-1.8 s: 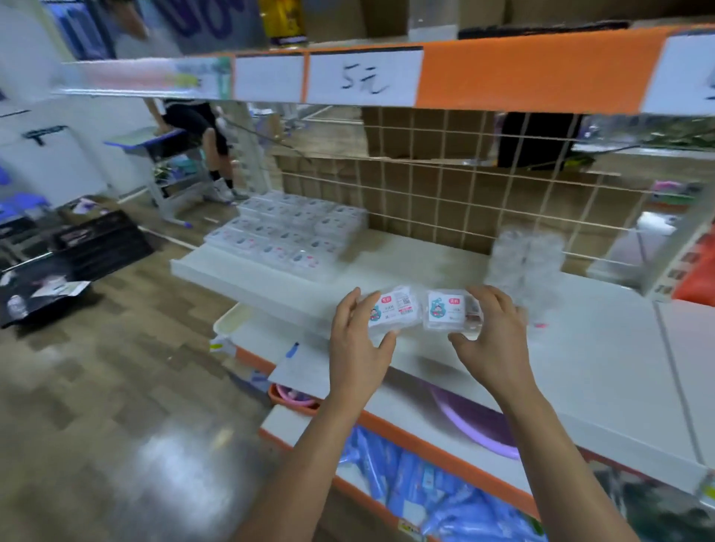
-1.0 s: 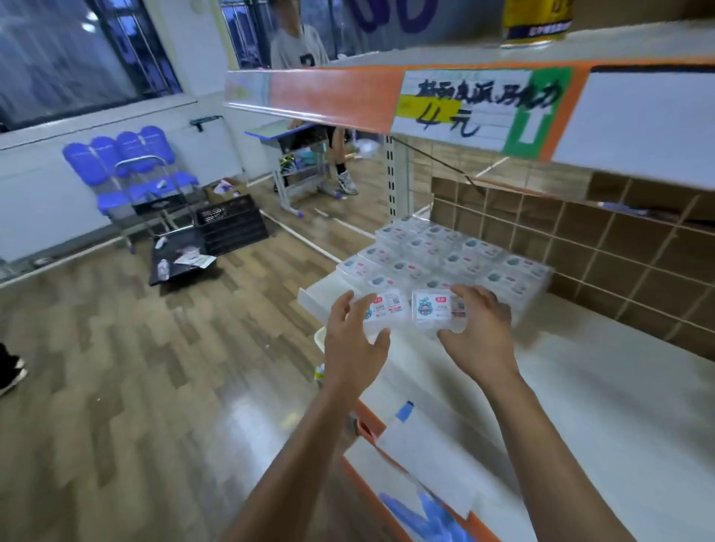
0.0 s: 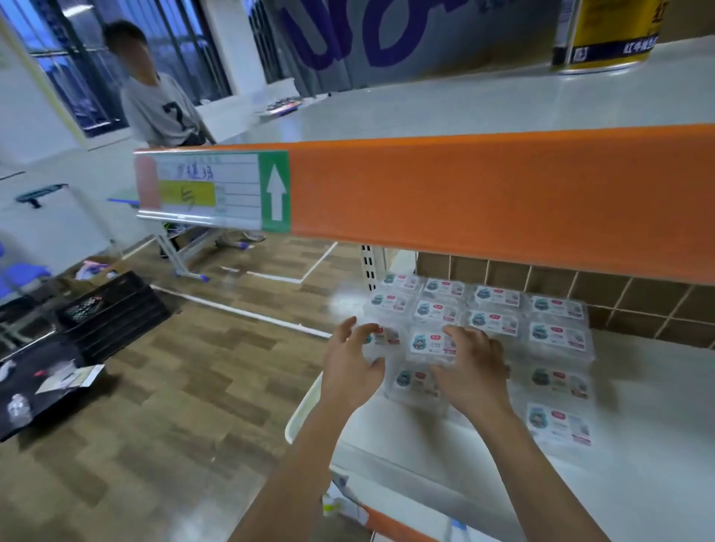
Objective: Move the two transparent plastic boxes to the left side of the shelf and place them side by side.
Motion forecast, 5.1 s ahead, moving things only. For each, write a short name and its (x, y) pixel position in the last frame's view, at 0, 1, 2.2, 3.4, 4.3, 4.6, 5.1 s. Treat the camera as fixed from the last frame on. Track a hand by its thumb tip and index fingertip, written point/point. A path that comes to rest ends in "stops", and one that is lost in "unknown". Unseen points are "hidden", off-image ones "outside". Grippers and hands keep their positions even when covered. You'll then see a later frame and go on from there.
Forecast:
left hand: (377, 358)/(376, 325) (372, 350)/(376, 312) outside unknown
right hand: (439, 361)/(446, 322) (428, 355)/(441, 322) outside unknown

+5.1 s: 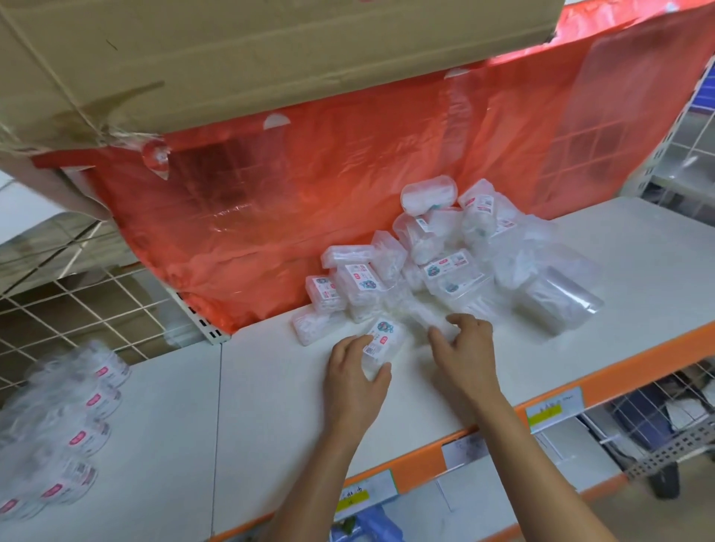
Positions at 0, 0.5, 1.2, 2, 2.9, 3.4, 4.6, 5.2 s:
transparent plastic box with label: (383, 341) (344, 357) (25, 513) outside outside outside outside outside
transparent plastic box with label: (432, 323) (404, 342) (114, 490) outside outside outside outside outside
left hand: (385, 367)/(368, 338) (347, 374)/(329, 349) (45, 541)/(11, 520) outside outside outside outside outside
right hand: (430, 327)/(440, 326) (428, 325)/(417, 316) (121, 534)/(133, 461) outside outside outside outside outside

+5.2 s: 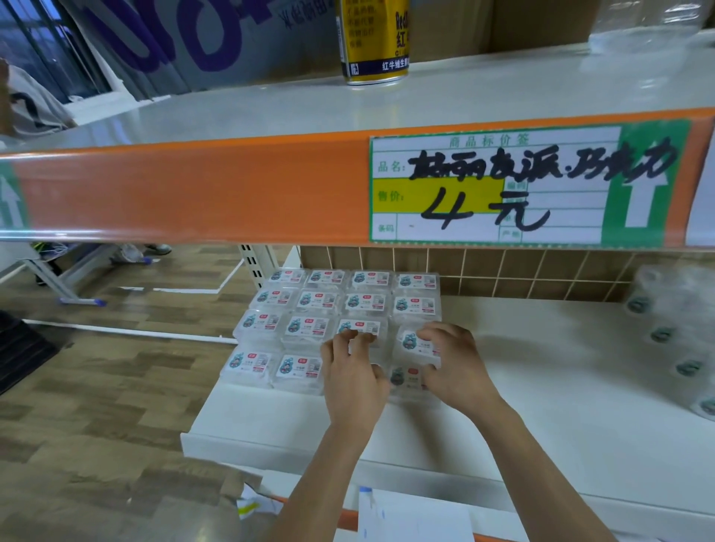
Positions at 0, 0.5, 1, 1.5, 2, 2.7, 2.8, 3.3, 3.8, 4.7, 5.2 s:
left hand: (364, 377)/(371, 343) (365, 374)/(371, 342) (386, 363)/(396, 346) (572, 409)/(567, 396) outside outside outside outside outside outside outside
right hand: (430, 364)/(419, 330) (432, 357)/(406, 334) (442, 381)/(428, 341) (574, 439)/(581, 398) outside outside outside outside outside outside outside

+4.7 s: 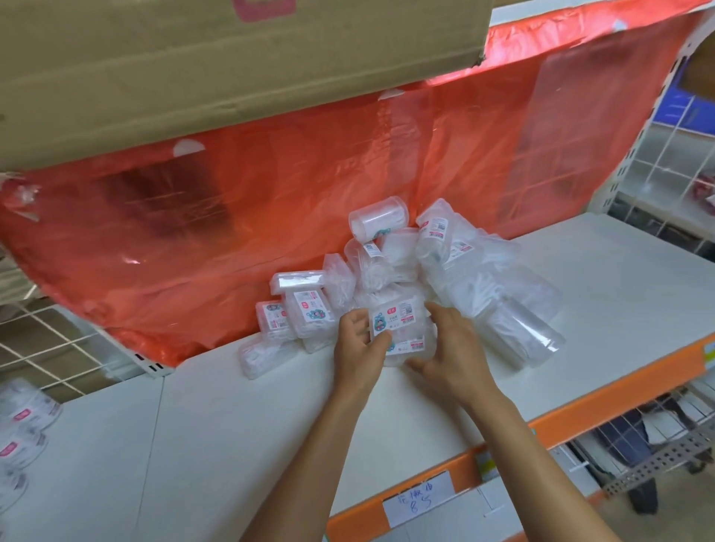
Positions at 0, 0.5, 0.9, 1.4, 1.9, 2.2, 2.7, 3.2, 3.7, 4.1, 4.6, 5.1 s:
transparent plastic box with label: (397, 316) (364, 326) (251, 390) outside outside outside outside outside outside outside outside outside
transparent plastic box with label: (409, 344) (409, 332) (325, 369) (161, 505) outside outside outside outside outside outside outside outside
left hand: (385, 336)/(368, 311) (346, 340)/(328, 317) (246, 423)/(212, 384) outside outside outside outside outside outside outside outside outside
right hand: (405, 361)/(423, 304) (399, 360)/(419, 305) (321, 410)/(329, 344) outside/(102, 509) outside outside outside outside outside outside outside outside

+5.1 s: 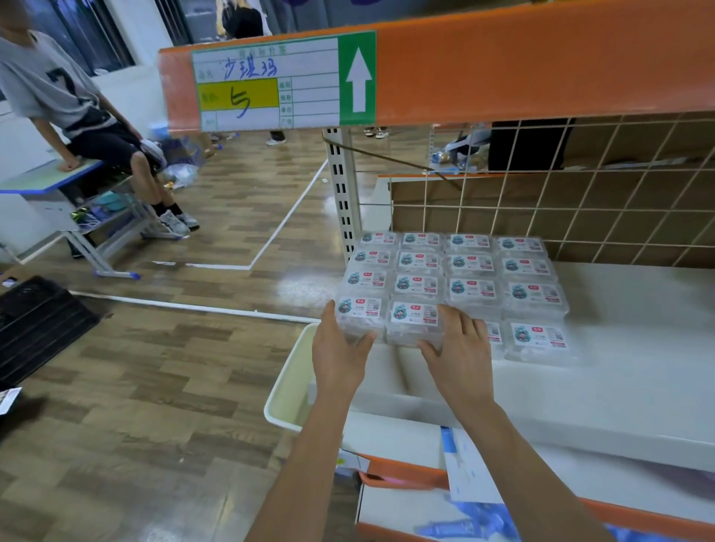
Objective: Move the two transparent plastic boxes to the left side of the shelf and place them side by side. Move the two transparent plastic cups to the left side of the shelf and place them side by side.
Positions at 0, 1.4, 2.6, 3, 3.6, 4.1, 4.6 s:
left hand: (376, 330)/(333, 301) (366, 335)/(330, 299) outside outside outside outside outside
right hand: (424, 346)/(441, 314) (431, 343)/(443, 314) outside outside outside outside outside

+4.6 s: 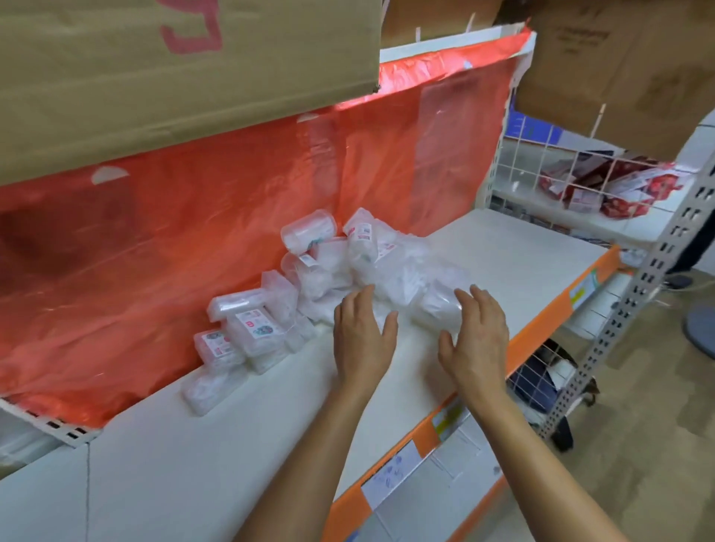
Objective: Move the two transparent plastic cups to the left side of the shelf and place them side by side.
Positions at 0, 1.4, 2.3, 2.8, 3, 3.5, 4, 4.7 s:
transparent plastic cup with label: (362, 244) (288, 311) outside outside outside outside outside outside
transparent plastic cup with label: (440, 307) (347, 314) outside outside outside outside outside outside
left hand: (392, 312)/(369, 291) (311, 320)/(267, 307) outside outside outside outside outside outside
right hand: (451, 341)/(460, 298) (344, 332)/(361, 292) outside outside outside outside outside outside

